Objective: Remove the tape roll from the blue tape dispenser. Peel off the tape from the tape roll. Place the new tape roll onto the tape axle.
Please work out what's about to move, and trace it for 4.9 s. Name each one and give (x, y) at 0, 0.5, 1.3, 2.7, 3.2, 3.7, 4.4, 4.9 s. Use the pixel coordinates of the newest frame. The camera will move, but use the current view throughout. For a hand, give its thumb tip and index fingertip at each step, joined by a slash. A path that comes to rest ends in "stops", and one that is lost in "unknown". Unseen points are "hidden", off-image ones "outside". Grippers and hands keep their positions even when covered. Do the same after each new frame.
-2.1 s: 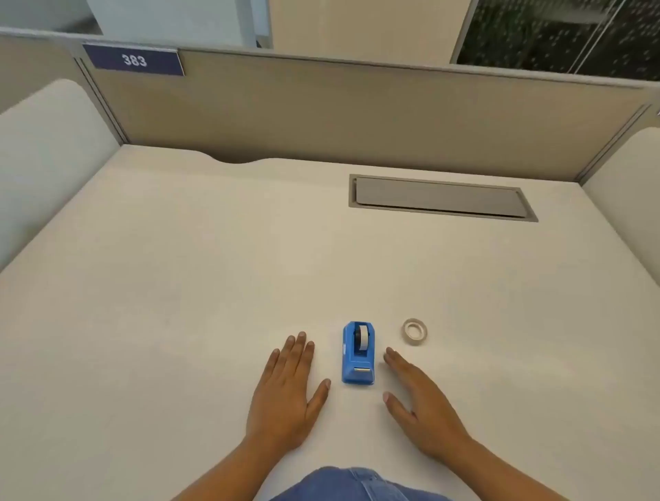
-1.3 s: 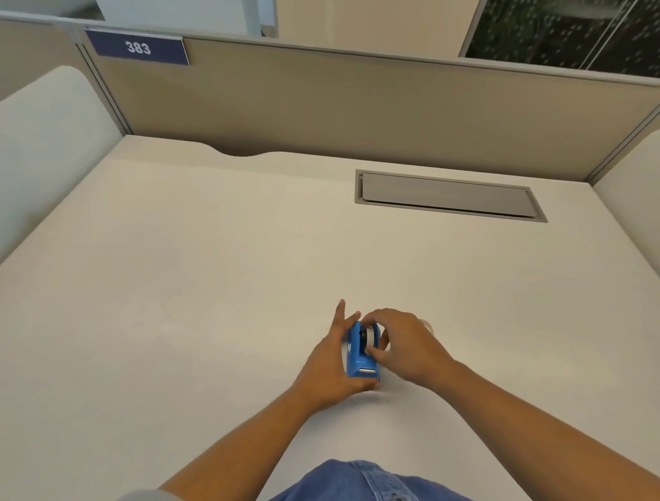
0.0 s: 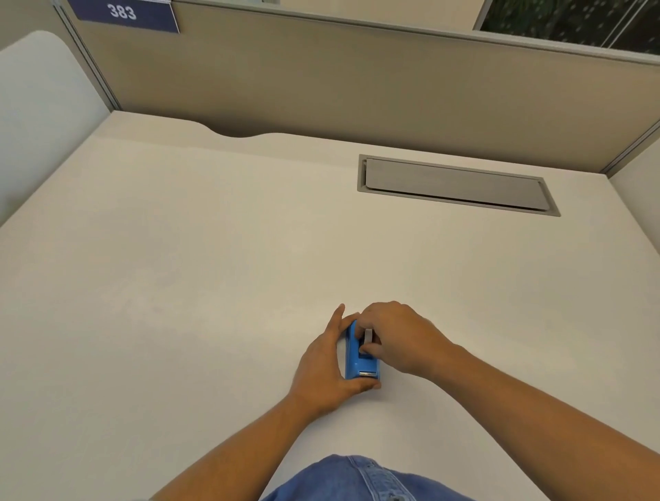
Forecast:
thin white tape roll: (368, 336) (370, 316) (380, 354) (403, 417) (415, 395) (419, 365) stops
black tape axle: (362, 338) (365, 343) (371, 352) (394, 406) (373, 387) (371, 377) (365, 368) (366, 368)
left hand: (386, 382)/(349, 304) (386, 378)/(351, 307) (387, 362)/(376, 340) (386, 413)/(394, 394) (358, 389)/(371, 378) (355, 386)/(368, 371) (349, 375)/(361, 361) (352, 376)/(362, 361)
right hand: (362, 342)/(355, 335) (360, 325)/(359, 318) (373, 364)/(366, 340) (385, 434)/(393, 382) (394, 417)/(409, 362) (410, 374)/(412, 341) (409, 372)/(417, 351) (419, 354)/(423, 336)

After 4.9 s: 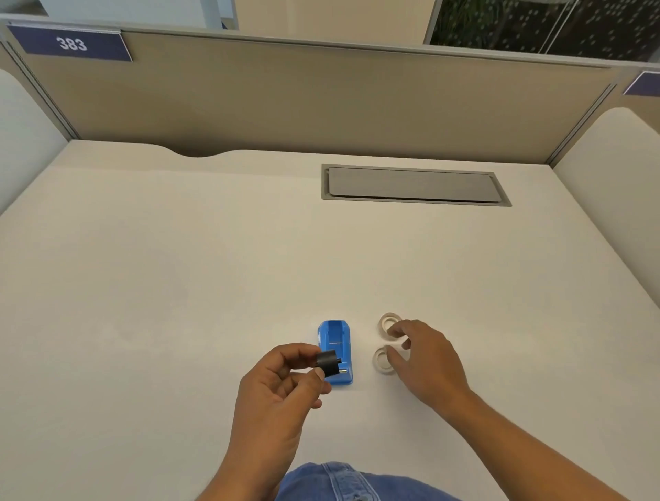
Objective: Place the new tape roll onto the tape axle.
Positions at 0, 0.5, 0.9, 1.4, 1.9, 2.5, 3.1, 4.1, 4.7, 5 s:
clear beige tape roll: (390, 325) (390, 325) (391, 325) (386, 328) (370, 370) (351, 382) (343, 378) (346, 376) (345, 364) (339, 355)
black tape axle: (327, 363) (326, 359) (330, 360) (333, 370) (334, 386) (329, 394) (326, 389) (333, 379) (334, 358) (329, 348)
left hand: (315, 373)/(322, 356) (313, 368)/(323, 351) (317, 370)/(326, 353) (321, 375)/(329, 356) (332, 381)/(335, 358) (336, 389)/(336, 362) (337, 386)/(335, 360) (335, 381)/(340, 368) (334, 367)/(336, 364) (330, 355)/(334, 354)
right hand: (388, 348)/(391, 330) (387, 329)/(393, 306) (387, 334)/(392, 318) (382, 335)/(392, 317) (376, 393)/(374, 350) (359, 406)/(355, 356) (358, 381)/(357, 366) (357, 380)/(352, 374) (354, 366)/(349, 361) (349, 357)/(343, 355)

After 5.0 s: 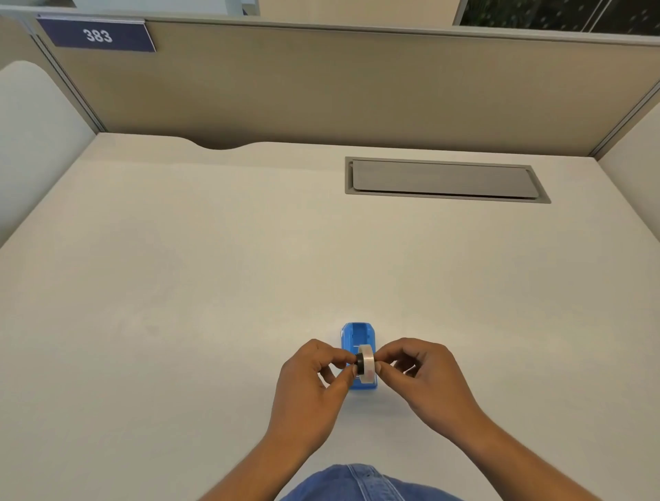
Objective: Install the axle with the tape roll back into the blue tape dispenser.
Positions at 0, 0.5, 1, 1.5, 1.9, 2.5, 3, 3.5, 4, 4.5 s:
clear beige tape roll: (366, 364) (364, 337) (363, 335) (362, 337) stops
black tape axle: (361, 364) (358, 332) (358, 329) (364, 336) stops
left hand: (356, 363)/(361, 363) (350, 336)/(354, 329) (352, 332)/(352, 323) (368, 392)/(347, 322) (367, 380)/(351, 322) (367, 380)/(353, 322) (374, 364)/(359, 319) (359, 345)/(357, 311) (360, 338)/(356, 311) (361, 341)/(355, 317)
right hand: (375, 365)/(370, 363) (371, 339)/(369, 338) (372, 336)/(368, 334) (369, 360)/(365, 318) (361, 353)/(355, 319) (358, 354)/(352, 321) (359, 356)/(359, 320) (355, 354)/(358, 317) (356, 353)/(358, 319) (356, 356)/(358, 326)

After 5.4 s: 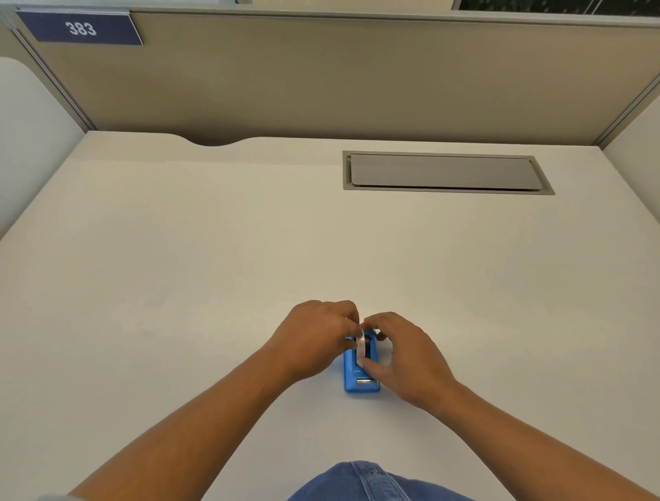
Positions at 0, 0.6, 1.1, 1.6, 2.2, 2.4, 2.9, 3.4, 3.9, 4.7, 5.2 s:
left hand: (358, 336)/(364, 330) (359, 329)/(364, 327) (354, 325)/(365, 324) (360, 323)/(356, 325) (361, 324)/(359, 324) (361, 323)/(359, 323) (361, 330)/(360, 329) (361, 389)/(352, 307) (362, 390)/(351, 317) stops
right hand: (355, 361)/(360, 329) (356, 360)/(360, 326) (356, 360)/(361, 325) (356, 351)/(359, 326) (356, 356)/(361, 327) (365, 343)/(361, 323) (366, 336)/(364, 335) (366, 357)/(362, 356) (370, 379)/(367, 379) (370, 411)/(370, 405) (373, 400)/(381, 403)

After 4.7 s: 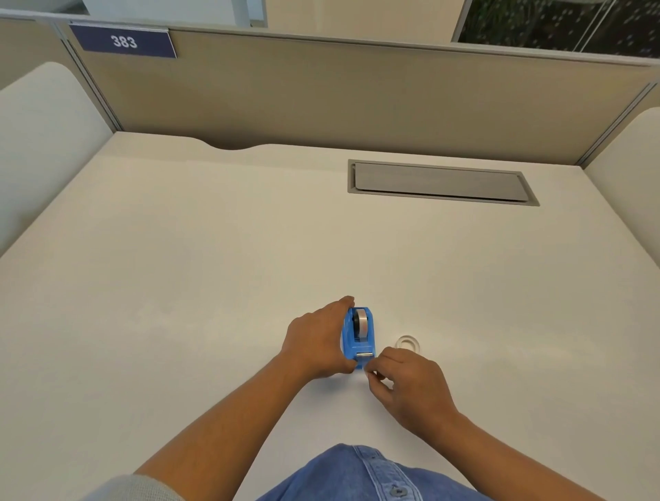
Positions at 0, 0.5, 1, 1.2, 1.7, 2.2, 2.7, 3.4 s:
left hand: (363, 363)/(350, 299) (362, 364)/(352, 301) (361, 362)/(352, 298) (359, 363)/(352, 298) (362, 362)/(351, 298) (359, 361)/(352, 295) (358, 364)/(352, 295) (352, 367)/(336, 293)
right hand: (367, 381)/(367, 375) (370, 374)/(377, 375) (363, 384)/(370, 381) (378, 381)/(380, 377) (364, 357)/(376, 361) (359, 360)/(384, 361) (360, 373)/(378, 362) (374, 376)/(381, 355)

